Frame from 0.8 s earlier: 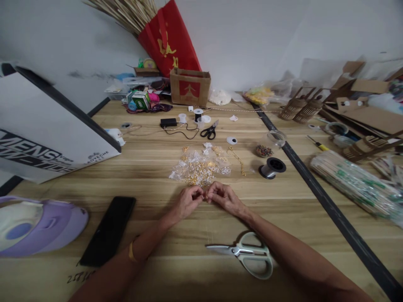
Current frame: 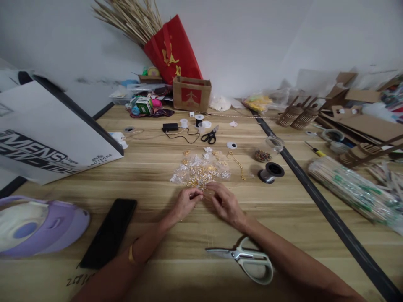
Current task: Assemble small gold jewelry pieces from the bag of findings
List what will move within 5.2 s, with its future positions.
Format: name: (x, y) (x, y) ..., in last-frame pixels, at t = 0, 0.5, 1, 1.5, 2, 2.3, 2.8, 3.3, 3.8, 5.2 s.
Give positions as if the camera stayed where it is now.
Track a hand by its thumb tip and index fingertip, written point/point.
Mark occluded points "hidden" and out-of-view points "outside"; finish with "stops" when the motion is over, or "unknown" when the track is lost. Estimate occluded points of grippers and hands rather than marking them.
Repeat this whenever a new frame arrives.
right hand: (212, 197)/(205, 189) (209, 198)/(203, 198) (209, 197)/(203, 197) (209, 197)/(204, 198) (209, 197)/(204, 198) (209, 197)/(204, 198) (209, 197)/(205, 198) (208, 199)/(204, 199) (207, 198)/(204, 199) (207, 197)/(208, 199)

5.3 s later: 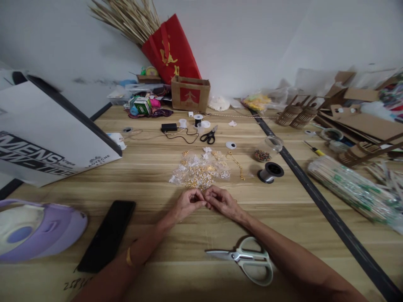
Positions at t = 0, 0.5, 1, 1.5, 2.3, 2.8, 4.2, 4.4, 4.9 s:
thin strand with small gold beads: (206, 202) (206, 201) (207, 202) (207, 203) (205, 202) (207, 201) (201, 194) stops
left hand: (207, 204)/(203, 203) (206, 202)/(206, 202) (209, 203)/(205, 204) (208, 203)/(206, 205) (208, 204)/(206, 204) (209, 203)/(204, 205) (198, 197)/(200, 199) stops
right hand: (206, 198)/(207, 200) (207, 197)/(207, 199) (207, 198)/(208, 200) (207, 198)/(208, 201) (208, 198)/(209, 203) (207, 195)/(209, 199) (215, 201)/(211, 198) (223, 197)/(216, 192) (229, 202)/(231, 205)

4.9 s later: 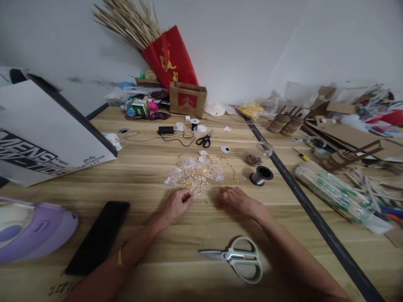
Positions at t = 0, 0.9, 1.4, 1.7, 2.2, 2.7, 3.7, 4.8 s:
thin strand with small gold beads: (194, 197) (197, 206) (197, 206) (196, 203) (197, 204) (197, 204) (196, 202) (195, 205)
left hand: (192, 198)/(193, 202) (193, 208)/(195, 213) (193, 208)/(195, 211) (194, 207)/(196, 210) stops
right hand: (223, 203)/(224, 206) (229, 211)/(229, 211) (219, 205)/(212, 203) (203, 207)/(196, 206) (203, 206)/(197, 205) (200, 205)/(199, 207) (200, 201)/(199, 205) (209, 190)/(211, 195)

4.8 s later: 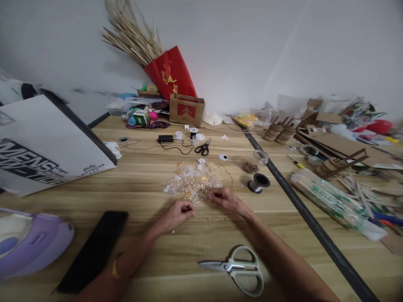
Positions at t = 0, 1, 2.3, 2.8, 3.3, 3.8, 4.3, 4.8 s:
right hand: (208, 198)/(210, 203) (205, 218)/(201, 221) (208, 204)/(206, 209) (206, 211)/(199, 204) (199, 212)/(198, 216) (199, 212)/(200, 217) (196, 206)/(198, 212) (197, 207)/(199, 214)

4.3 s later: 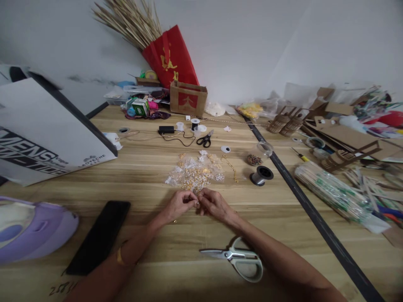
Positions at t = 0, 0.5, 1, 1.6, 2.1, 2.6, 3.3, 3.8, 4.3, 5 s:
left hand: (198, 202)/(197, 204) (200, 204)/(196, 206) (200, 200)/(197, 203) (199, 200)/(196, 203) (198, 199)/(195, 199) (195, 194)/(194, 191) (200, 204)/(199, 205) (200, 203)/(200, 205) (202, 205)/(201, 207) (199, 202)/(197, 202)

